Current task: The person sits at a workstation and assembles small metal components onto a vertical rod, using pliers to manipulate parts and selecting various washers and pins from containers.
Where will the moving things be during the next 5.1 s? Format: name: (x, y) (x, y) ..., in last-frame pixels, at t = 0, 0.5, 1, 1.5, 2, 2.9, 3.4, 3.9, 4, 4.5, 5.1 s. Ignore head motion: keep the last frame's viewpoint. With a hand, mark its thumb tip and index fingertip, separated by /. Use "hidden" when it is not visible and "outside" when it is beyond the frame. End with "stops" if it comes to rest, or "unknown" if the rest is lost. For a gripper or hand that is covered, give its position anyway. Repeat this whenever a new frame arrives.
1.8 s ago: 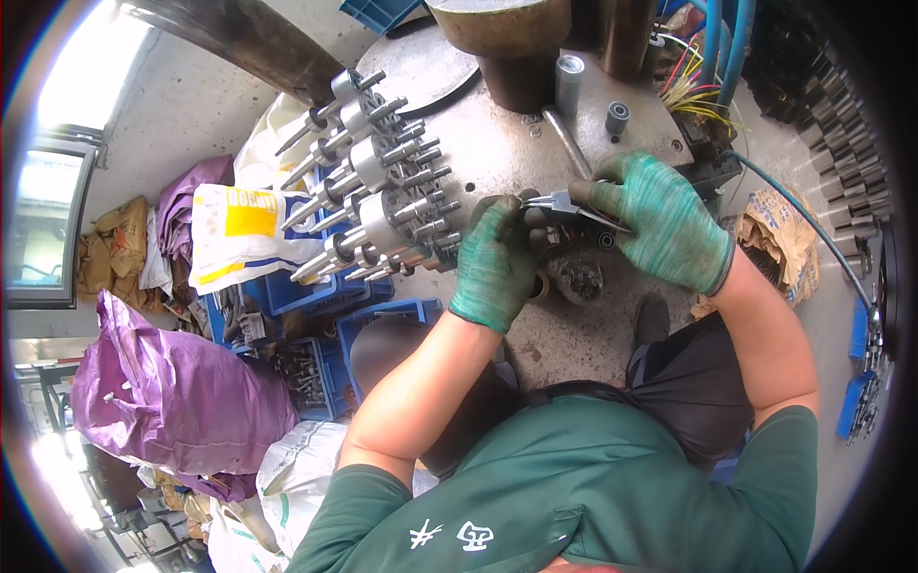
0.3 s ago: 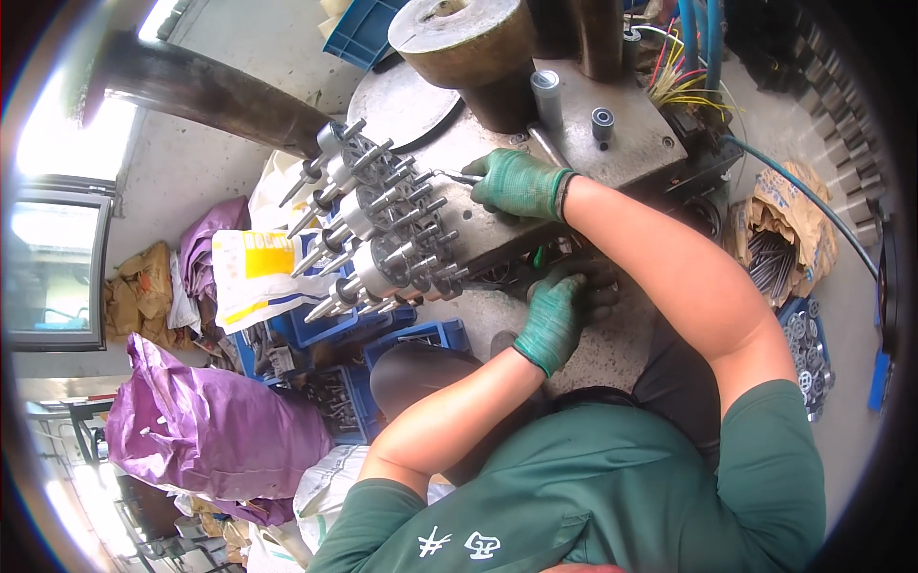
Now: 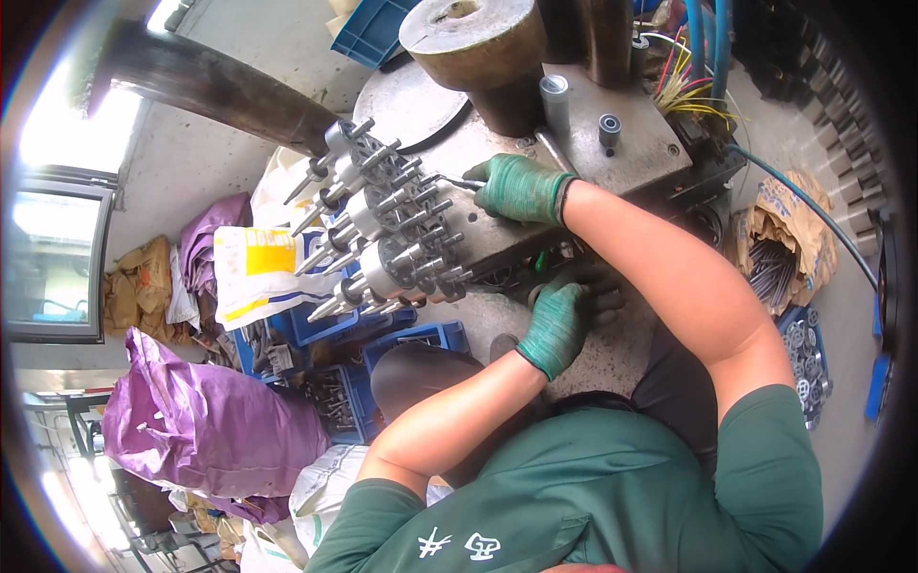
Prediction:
metal circlip pliers: (462, 183) (470, 200) (585, 85) (651, 114) (615, 103) stops
steel rotor shaft assembly: (402, 299) (402, 299) (402, 299) (402, 299) (402, 299) (402, 327) (449, 307) (426, 339) (432, 385) (577, 301) (563, 256)
left hand: (586, 284)/(599, 267) (590, 286)/(602, 267) (537, 185)/(540, 167) (515, 178)/(503, 155) (621, 279)/(627, 242) (391, 279)/(407, 275) (469, 269)/(454, 263) (457, 307)/(442, 312) (449, 370)/(431, 371) (598, 317)/(593, 286) (589, 259)/(599, 255)
right hand: (480, 197)/(465, 187) (455, 211)/(460, 211) (601, 132)/(576, 84) (661, 144)/(659, 111) (638, 121)/(625, 89) (680, 228)/(665, 214) (655, 223)/(637, 204) (609, 130)/(606, 111) (611, 134)/(609, 119) (626, 123)/(632, 113) (598, 106)/(594, 84)

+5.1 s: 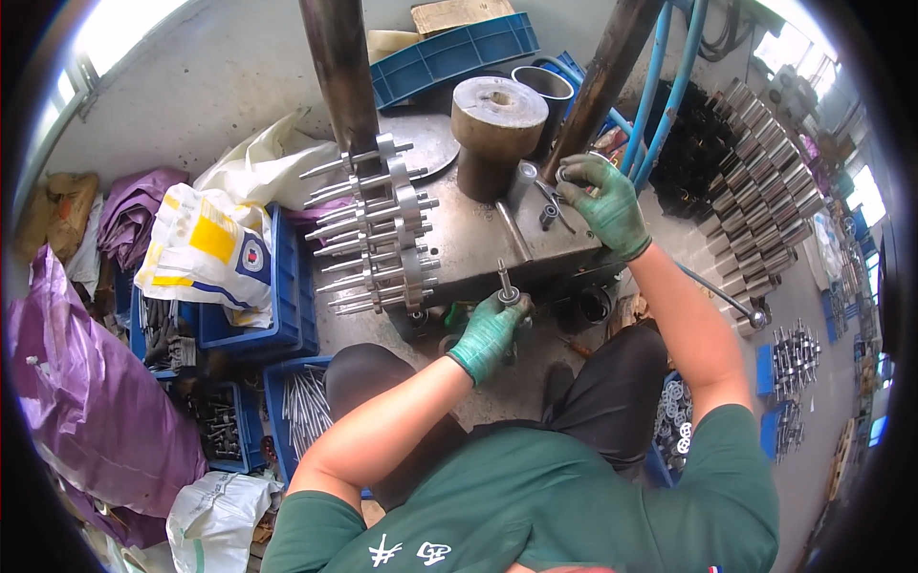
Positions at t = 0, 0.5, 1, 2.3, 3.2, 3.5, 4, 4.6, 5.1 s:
steel rotor shaft assembly: (508, 294) (494, 301) (474, 312) (512, 360) (511, 358) (512, 354) (512, 354) (522, 349) (534, 332)
small metal bearing ring: (561, 170) (588, 210) (583, 216) hidden hidden hidden hidden hidden (611, 221)
left hand: (525, 300)/(530, 300) (509, 325)/(519, 313) (495, 344)/(501, 324) (517, 367)/(524, 347) (515, 364)/(522, 345) (516, 361)/(520, 341) (517, 361)/(517, 346) (525, 357)/(526, 340) (530, 345)/(532, 330)
right hand: (563, 191)/(566, 177) (587, 217)/(593, 214) (580, 225)/(584, 215) (544, 349)/(542, 348) (546, 365)/(546, 357) (549, 357)/(554, 353) (548, 358)/(547, 350) (551, 357)/(553, 355) (609, 224)/(612, 210)

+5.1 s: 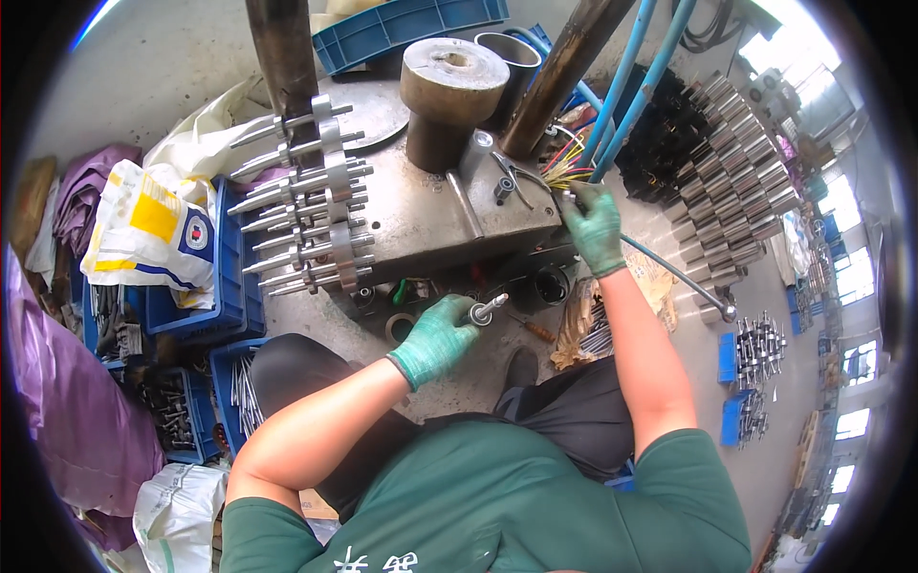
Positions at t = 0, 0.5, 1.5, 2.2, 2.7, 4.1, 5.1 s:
steel rotor shaft assembly: (480, 314) (482, 310) (476, 284) (474, 54) (468, 21) (478, 20) (483, 22)
blue press lever with ball knob: (674, 268) (674, 268) (674, 268) (674, 268) (674, 268) (631, 274) (636, 274)
small metal bearing ring: (568, 196) (555, 201) (482, 56) hidden hidden hidden hidden
left hand: (476, 328)/(478, 311) (483, 326)/(482, 314) (487, 308)/(488, 287) (497, 85)/(479, 52) (484, 34)/(471, 9) (499, 32)/(483, 11) (494, 29)/(486, 11)
right hand: (565, 200)/(569, 185) (544, 204)/(556, 206) (480, 67)/(488, 60) (527, 266)/(521, 252) (549, 302)/(547, 284) (654, 356)/(652, 349) (662, 348)/(659, 344)

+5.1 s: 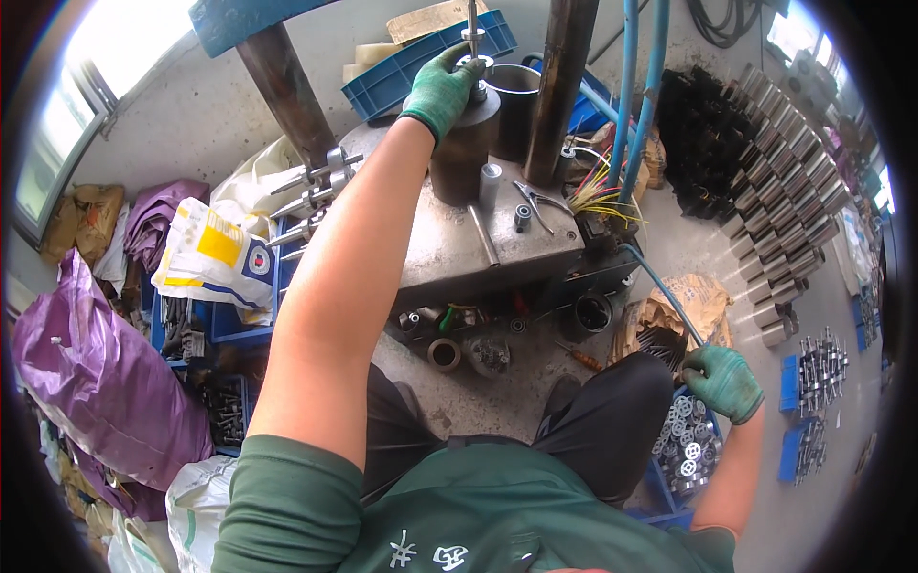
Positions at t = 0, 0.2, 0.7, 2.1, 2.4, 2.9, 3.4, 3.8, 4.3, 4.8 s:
steel rotor shaft assembly: (475, 59) (474, 60) (476, 60) (473, 61) (471, 60) (471, 62) (474, 64) (470, 64) (467, 59) (436, 71)
blue press lever with ball knob: (668, 295) (666, 294) (668, 294) (695, 230) (665, 286) (668, 284) (670, 284) (668, 281) (689, 220) (690, 203)
left hand: (484, 64)/(477, 47) (483, 62)/(476, 46) (484, 63)/(478, 47) (486, 69)/(481, 57) (485, 69)/(477, 58) (486, 69)/(480, 58) (485, 70)/(479, 59) (486, 71)/(478, 59) (479, 65)/(473, 54) (448, 79)/(446, 58)
right hand: (689, 374)/(689, 370) (690, 374)/(690, 370) (692, 373)/(692, 368) (759, 155)/(764, 135) (701, 361)/(689, 344) (703, 362)/(695, 350) (704, 357)/(693, 347) (708, 346)/(698, 336) (750, 138)/(755, 122) (708, 97)/(731, 109)

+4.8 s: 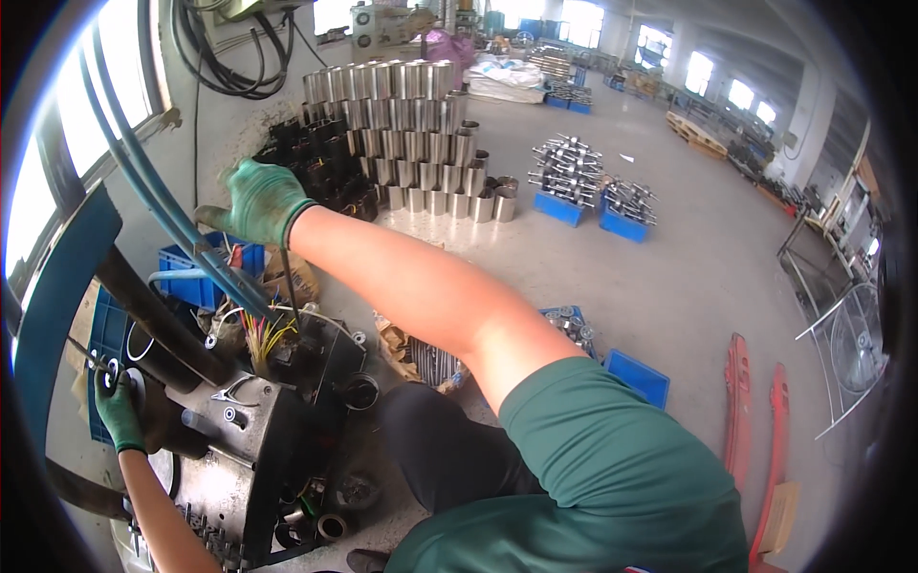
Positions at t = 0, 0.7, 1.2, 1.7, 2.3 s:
steel rotor shaft assembly: (110, 375) (329, 499) (308, 488) (276, 486) (303, 456)
blue press lever with ball knob: (288, 276) (359, 307) stops
left hand: (120, 373)/(106, 358) (303, 489)/(294, 468) (289, 484)/(283, 464) (280, 483)/(261, 469) (308, 482)/(288, 464)
right hand: (201, 220)/(237, 187) (293, 440)/(304, 456) (284, 449)/(289, 476) (300, 470)/(298, 472) (305, 446)/(292, 451)

